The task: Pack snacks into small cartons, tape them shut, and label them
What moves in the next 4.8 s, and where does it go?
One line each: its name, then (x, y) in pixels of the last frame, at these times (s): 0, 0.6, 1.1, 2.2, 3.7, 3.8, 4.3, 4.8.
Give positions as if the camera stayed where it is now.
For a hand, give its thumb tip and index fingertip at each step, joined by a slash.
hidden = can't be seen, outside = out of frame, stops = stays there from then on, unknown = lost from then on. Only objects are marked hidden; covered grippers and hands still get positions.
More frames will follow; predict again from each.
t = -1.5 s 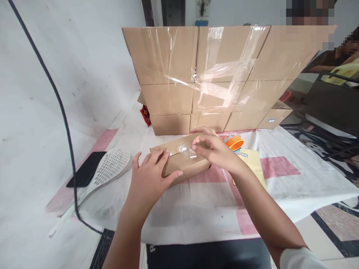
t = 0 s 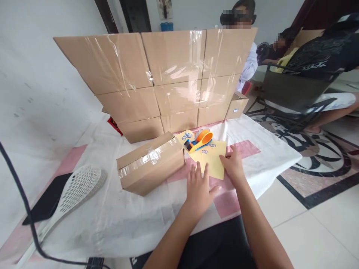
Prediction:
large yellow label sheet: (210, 158) (225, 173) stops
small blue and white sticker: hidden (211, 179) hidden (198, 171) (181, 147) (181, 148) (178, 149) (176, 149)
left hand: (218, 188)/(210, 167) (216, 180)/(218, 168) (189, 168)/(191, 161) (196, 176)/(196, 161) (196, 170)/(194, 163) (197, 171)/(194, 163) (197, 172)/(195, 164) (196, 174)/(195, 167)
right hand: (219, 155)/(227, 145) (222, 177)/(218, 178) (229, 162)/(241, 153) (204, 172)/(200, 170) (187, 146)/(182, 149) (188, 146)/(181, 149) (180, 146)/(176, 148) (181, 149)/(175, 151)

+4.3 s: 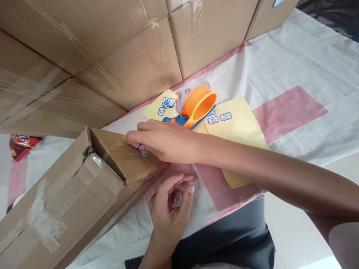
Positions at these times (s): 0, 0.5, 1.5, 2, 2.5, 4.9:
small brown carton: (79, 199) (79, 199) (33, 236) (226, 159) outside outside
small blue and white sticker: (143, 151) (138, 152) hidden hidden hidden (332, 7)
strip of clear tape: (45, 220) (45, 220) outside hidden hidden hidden
left hand: (189, 186)/(183, 175) (188, 188)/(184, 179) (206, 216)/(211, 216) (227, 241)/(229, 243) (223, 240)/(224, 245) outside
right hand: (148, 142)/(138, 150) (150, 149)/(138, 157) (94, 243)/(58, 141) unknown

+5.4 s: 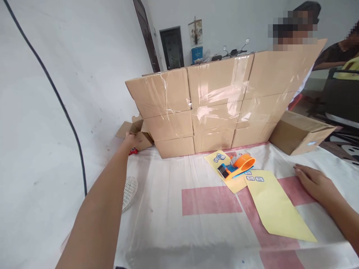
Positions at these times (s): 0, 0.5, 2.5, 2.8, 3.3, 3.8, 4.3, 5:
small brown carton: (137, 134) (132, 140) (181, 187) (179, 186) (182, 183) (177, 184) (181, 179) (184, 185)
red snack bag: (134, 151) (134, 151) (134, 151) (134, 151) (179, 178) (182, 184) (182, 184) hidden
left hand: (145, 138)/(141, 135) (124, 133)/(123, 139) (156, 184)/(159, 167) (161, 183)/(161, 166) (168, 174)/(163, 177) (166, 182)/(168, 186) (146, 223)/(143, 176) (177, 190)/(175, 174)
right hand: (297, 171)/(293, 169) (298, 171)/(294, 170) (203, 204)/(207, 164) (204, 202)/(207, 166) (205, 201)/(208, 164) (204, 200)/(207, 166) (200, 197)/(201, 176) (238, 165)/(239, 168)

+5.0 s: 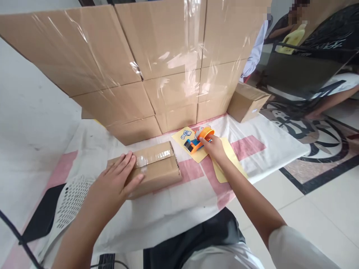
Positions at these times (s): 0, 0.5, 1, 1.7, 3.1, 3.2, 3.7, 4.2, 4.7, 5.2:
small brown carton: (149, 169) (144, 176) (144, 176) (144, 176) (145, 173) (144, 173) (140, 174) stops
orange and blue tape dispenser: (200, 139) (218, 150) (226, 159) (222, 146) (194, 137) stops
large yellow label sheet: (229, 159) (229, 159) (229, 159) (229, 159) (229, 159) (229, 159) (222, 156) (232, 189) (223, 197) (224, 161)
small blue and white sticker: hidden hidden hidden hidden hidden hidden (215, 157) (218, 175) (217, 185) (201, 202)
strip of clear tape: hidden hidden (215, 184) (218, 205) (141, 164) stops
left hand: (139, 176)/(138, 160) (161, 180)/(158, 167) (212, 192)/(211, 194) (216, 199)/(207, 200) (148, 184)/(148, 172) (150, 183)/(148, 171) (213, 185)/(216, 179) (220, 171)/(204, 152) (211, 180)/(216, 174) (196, 202)/(196, 187)
right hand: (201, 138)/(202, 140) (223, 159)/(218, 162) (229, 168)/(230, 177) (229, 130)/(224, 140) (145, 158)/(146, 148) (148, 151)/(153, 135) (221, 156)/(227, 145) (233, 177)/(224, 169) (225, 189)/(218, 185) (230, 153)/(231, 145)

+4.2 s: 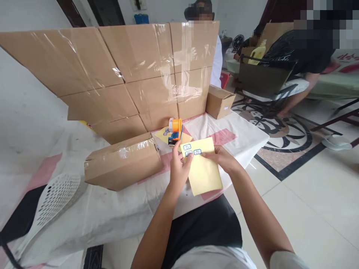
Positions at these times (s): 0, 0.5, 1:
large yellow label sheet: (203, 166) (194, 172) (199, 148)
small blue and white sticker: (188, 154) (184, 158) (172, 173)
left hand: (192, 153)/(180, 140) (183, 159)/(188, 154) (171, 177)/(172, 167)
right hand: (201, 155)/(197, 153) (193, 162)/(190, 163) (203, 140)/(205, 134)

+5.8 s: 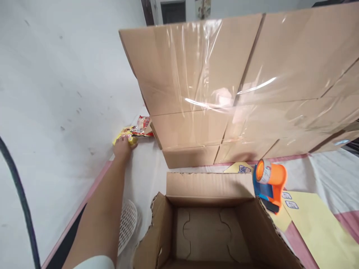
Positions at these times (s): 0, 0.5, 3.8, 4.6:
small brown carton: hidden (206, 230) (246, 222) (250, 219)
small brown carton: hidden hidden (145, 136) (149, 228)
yellow snack box: (126, 137) (74, 137) (249, 214) (249, 214)
red and green snack packet: hidden hidden (130, 118) (142, 207)
left hand: (138, 144)/(129, 137) (23, 202)/(56, 160) (145, 124)/(143, 122) (149, 248)/(166, 225)

